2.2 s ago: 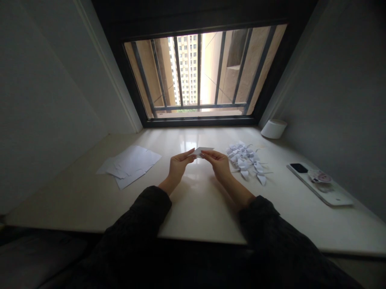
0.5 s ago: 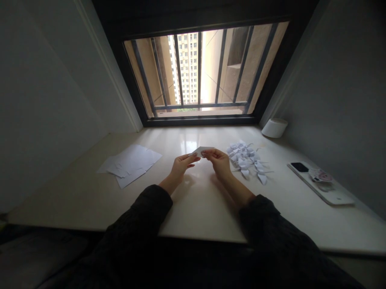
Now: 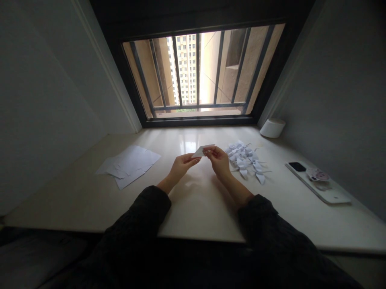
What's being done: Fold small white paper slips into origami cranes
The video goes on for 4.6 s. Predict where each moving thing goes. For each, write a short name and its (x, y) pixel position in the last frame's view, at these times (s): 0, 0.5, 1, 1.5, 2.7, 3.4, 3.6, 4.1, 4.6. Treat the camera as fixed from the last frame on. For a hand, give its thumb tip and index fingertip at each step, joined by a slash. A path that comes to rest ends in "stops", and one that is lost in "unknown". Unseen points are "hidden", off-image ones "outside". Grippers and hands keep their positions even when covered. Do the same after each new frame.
left hand: (200, 160)/(201, 156) (197, 157)/(198, 158) (197, 157)/(198, 159) (199, 159)/(200, 155) (196, 157)/(195, 149) (196, 157)/(197, 152) stops
right hand: (205, 151)/(204, 150) (199, 156)/(211, 158) (204, 153)/(213, 158) (207, 152)/(206, 149) (198, 157)/(197, 151) stops

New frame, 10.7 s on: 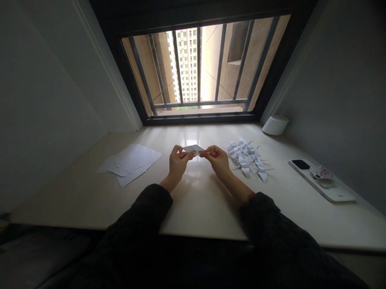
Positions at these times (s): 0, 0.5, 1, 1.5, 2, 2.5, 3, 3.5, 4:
left hand: (195, 152)/(182, 154) (197, 154)/(185, 144) (197, 154)/(186, 148) (195, 153)/(185, 149) (196, 154)/(190, 148) (195, 154)/(188, 145) (196, 155)/(195, 149) (196, 155)/(196, 152) (194, 153)/(194, 149)

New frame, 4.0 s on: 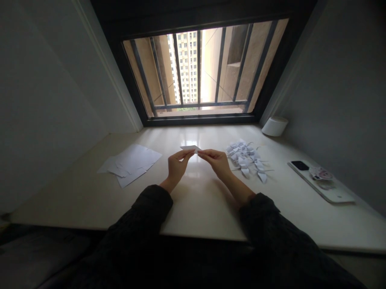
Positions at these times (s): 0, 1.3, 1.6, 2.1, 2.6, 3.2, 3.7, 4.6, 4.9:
partly folded white paper crane: (194, 149) (195, 149) (195, 150) (196, 150) (196, 150) (192, 150) (197, 158) (196, 155) (198, 151)
left hand: (194, 154)/(194, 150) (194, 154)/(194, 149) (194, 154)/(194, 149) (194, 153)/(192, 146) (195, 153)/(190, 150) (190, 151)/(182, 143) (197, 159)/(195, 148) (194, 154)/(194, 152) (195, 153)/(195, 153)

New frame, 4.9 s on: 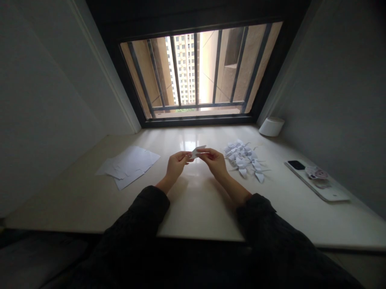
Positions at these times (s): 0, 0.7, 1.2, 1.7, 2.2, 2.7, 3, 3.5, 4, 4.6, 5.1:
left hand: (192, 154)/(192, 154) (194, 158)/(193, 152) (192, 158)/(193, 154) (194, 158)/(193, 155) (193, 157)/(192, 154) (192, 156)/(191, 150) (192, 156)/(192, 151) (191, 154)/(191, 150) (192, 155)/(191, 150) (192, 155)/(189, 147) (192, 155)/(192, 149)
right hand: (199, 156)/(199, 151) (196, 159)/(195, 149) (196, 160)/(196, 152) (198, 156)/(197, 154) (198, 156)/(199, 154) (198, 156)/(197, 152) (199, 155)/(199, 151) (199, 154)/(199, 151) (201, 152)/(201, 149) (201, 152)/(211, 156) (203, 150)/(215, 156)

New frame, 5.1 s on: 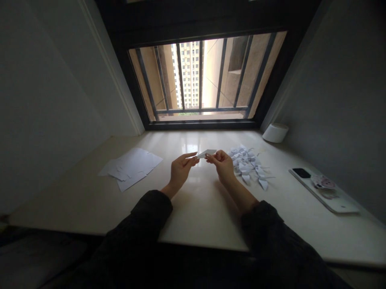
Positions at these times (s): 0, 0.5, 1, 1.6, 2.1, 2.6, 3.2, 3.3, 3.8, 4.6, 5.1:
partly folded white paper crane: (205, 153) (205, 155) (205, 155) (204, 156) (206, 158) (208, 159) (198, 165) (197, 166) (194, 161) (192, 159) (190, 159)
left hand: (196, 159)/(196, 153) (192, 155)/(197, 154) (201, 164)/(201, 164) (202, 164)/(202, 165) (206, 169)/(205, 169) (208, 170)/(206, 170) (200, 163)/(200, 164) (199, 162)/(200, 165) (194, 157)/(196, 159) (189, 154)/(191, 155) (187, 153)/(188, 155)
right hand: (207, 155)/(219, 160) (207, 155)/(215, 159) (207, 157)/(213, 160) (201, 159)/(201, 161) (204, 157)/(201, 160) (205, 158)/(202, 161) (196, 167)/(197, 172) stops

